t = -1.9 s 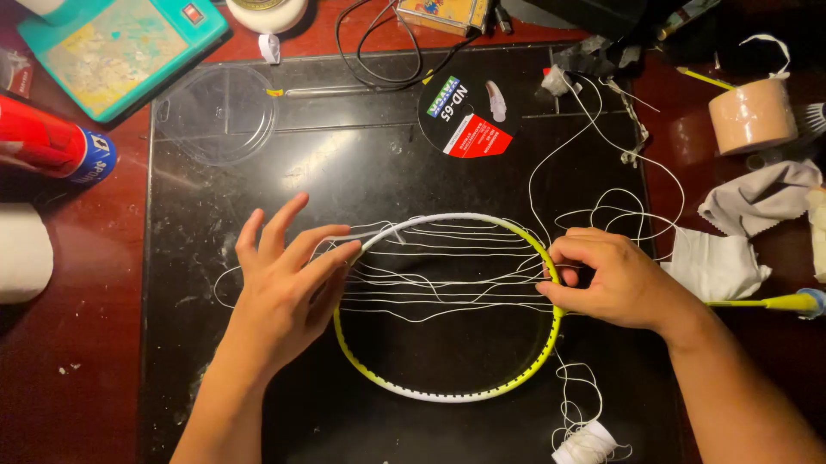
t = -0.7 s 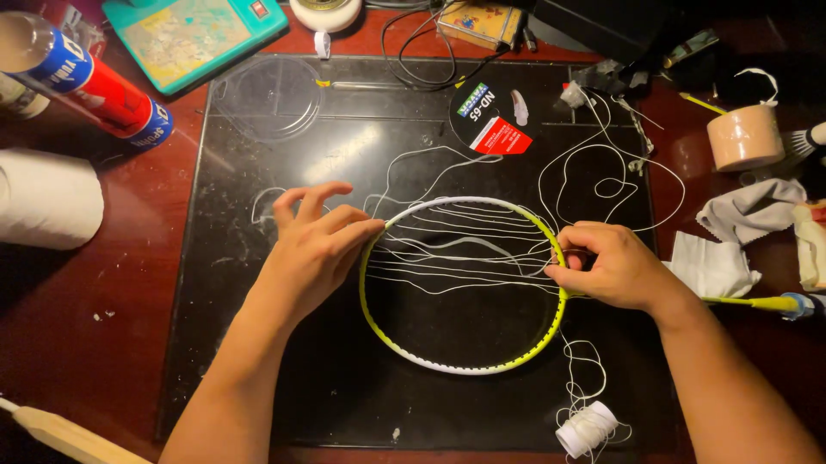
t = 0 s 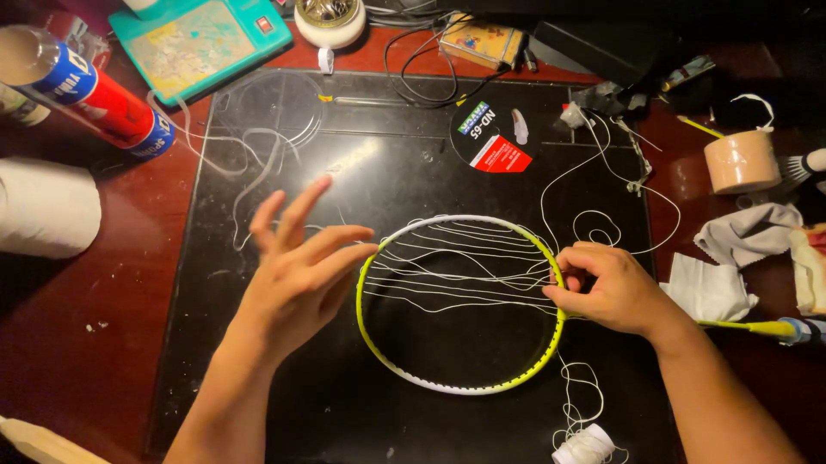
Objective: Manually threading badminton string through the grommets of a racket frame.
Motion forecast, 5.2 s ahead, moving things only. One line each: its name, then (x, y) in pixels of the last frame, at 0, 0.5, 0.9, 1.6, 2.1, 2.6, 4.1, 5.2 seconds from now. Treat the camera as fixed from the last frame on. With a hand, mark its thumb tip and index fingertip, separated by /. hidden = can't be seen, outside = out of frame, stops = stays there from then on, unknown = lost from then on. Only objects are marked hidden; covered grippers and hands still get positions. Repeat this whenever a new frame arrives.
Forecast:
white badminton string: (413, 260) (393, 264) (390, 263) (374, 258) (379, 258) (364, 260) (363, 262) (367, 254)
left hand: (340, 269)/(365, 240) (305, 218)/(302, 210) (317, 243)/(317, 211) (154, 194)/(154, 198) (363, 263)/(376, 248) (291, 235)/(314, 204) (351, 268)/(351, 257) (300, 315)/(308, 252)

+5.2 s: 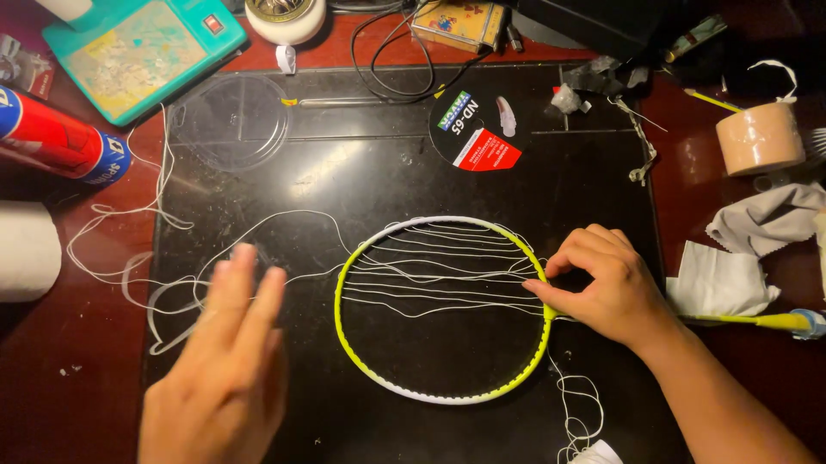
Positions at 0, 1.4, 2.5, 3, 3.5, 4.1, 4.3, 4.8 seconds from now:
white badminton string: (342, 267) (338, 247) (335, 264) (337, 260) (332, 265) (341, 263) stops
left hand: (274, 338)/(277, 271) (297, 220)/(311, 226) (274, 214)/(284, 226) (280, 222)/(286, 228) (322, 267)/(309, 258) (304, 252)/(287, 258) (307, 249)/(289, 255) (302, 284)/(296, 253)
right hand: (533, 286)/(561, 278) (544, 290)/(536, 277) (552, 313)/(545, 300) (554, 313)/(557, 300) (559, 312)/(557, 299) (564, 309)/(557, 293) (567, 313)/(547, 287) (578, 309)/(543, 278)

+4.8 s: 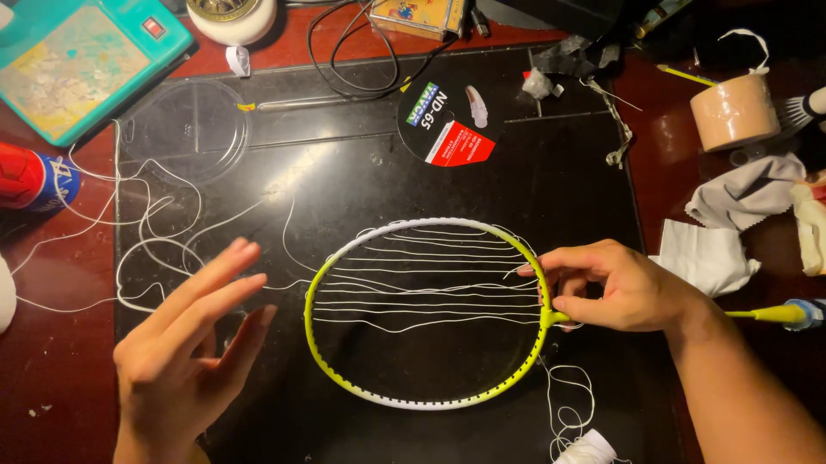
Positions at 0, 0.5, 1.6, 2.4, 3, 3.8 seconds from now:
white badminton string: (307, 277) (302, 281) (310, 284) (309, 282) (306, 285) (310, 295)
left hand: (263, 308)/(252, 276) (147, 348)/(141, 262) (304, 298)/(318, 290) (305, 298)/(314, 293) (303, 308)/(281, 322) (273, 290)/(269, 300)
right hand: (559, 305)/(523, 275) (554, 309)/(513, 272) (554, 310)/(510, 272) (545, 301)/(538, 295) (547, 308)/(542, 301) (549, 304)/(546, 299)

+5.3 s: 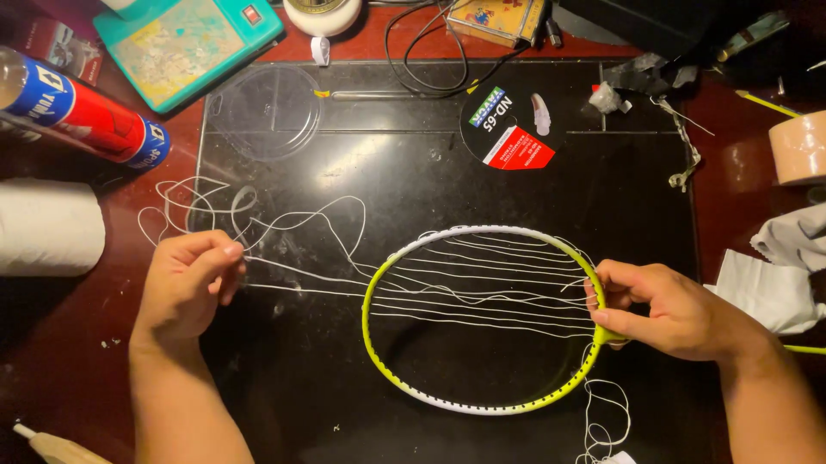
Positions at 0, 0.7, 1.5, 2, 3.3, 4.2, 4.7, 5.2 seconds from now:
left hand: (231, 245)/(241, 262) (361, 308)/(360, 292) (243, 281)/(244, 276) (361, 300)/(359, 284) outside/(6, 312) (323, 329)/(325, 309) (350, 296)/(345, 286) (286, 274)/(281, 270)

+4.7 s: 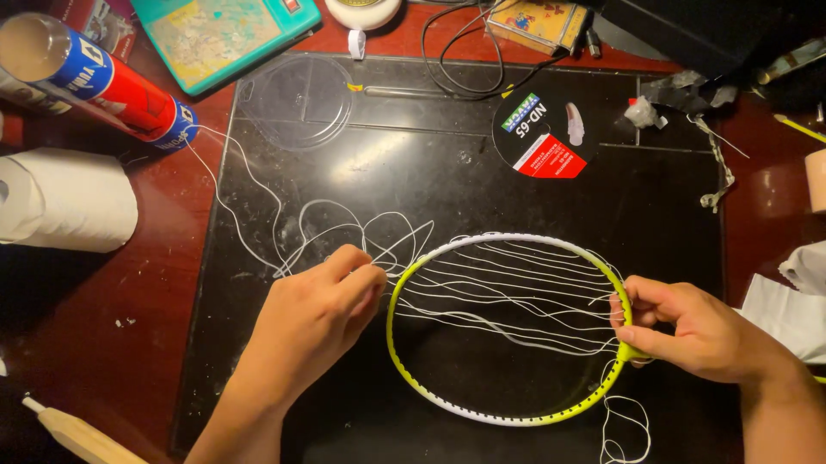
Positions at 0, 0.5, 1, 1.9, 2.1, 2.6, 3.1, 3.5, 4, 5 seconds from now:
white badminton string: (387, 268) (380, 274) (377, 278) (403, 277) (404, 280) (405, 285) (403, 273) (397, 277) (389, 277) (386, 270)
left hand: (382, 294)/(377, 284) (318, 267)/(314, 262) (214, 239)/(204, 246) (389, 295)/(390, 281) (383, 295)/(381, 289) (377, 300)/(376, 290) (390, 295)/(395, 279) (390, 303)/(383, 288) (314, 267)/(299, 267) (340, 233)/(310, 261)
right hand: (617, 333)/(612, 317) (622, 333)/(616, 319) (621, 333)/(613, 318) (626, 337)/(621, 326) (629, 337)/(628, 331) (630, 340)/(628, 333) (630, 336)/(622, 323) (626, 333)/(618, 319) (623, 334)/(616, 326) (617, 324)/(617, 319)

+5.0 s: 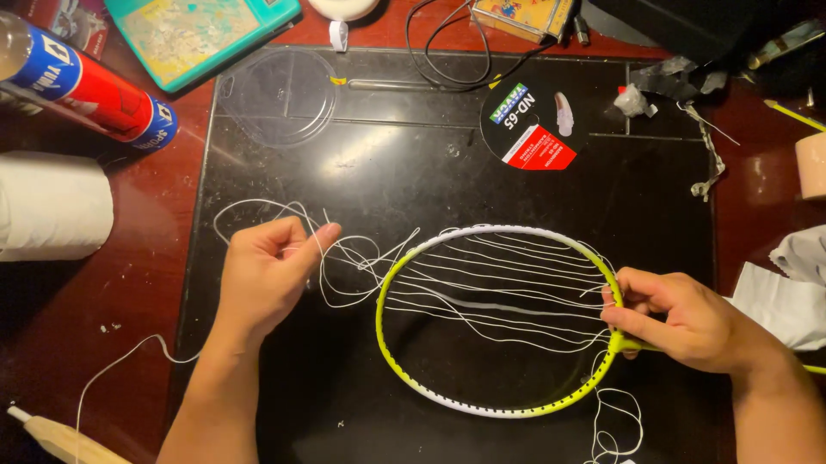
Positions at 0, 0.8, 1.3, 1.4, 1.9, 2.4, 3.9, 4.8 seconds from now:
white badminton string: (372, 267) (370, 262) (358, 258) (357, 258) (366, 263) (360, 266) (362, 255) (372, 258)
left hand: (323, 230)/(293, 260) (337, 293)/(330, 264) (329, 249)/(328, 246) (322, 239)/(322, 243) (287, 200)/(313, 219) (247, 194)/(268, 214) (342, 255)/(332, 251) (373, 285)/(375, 267)

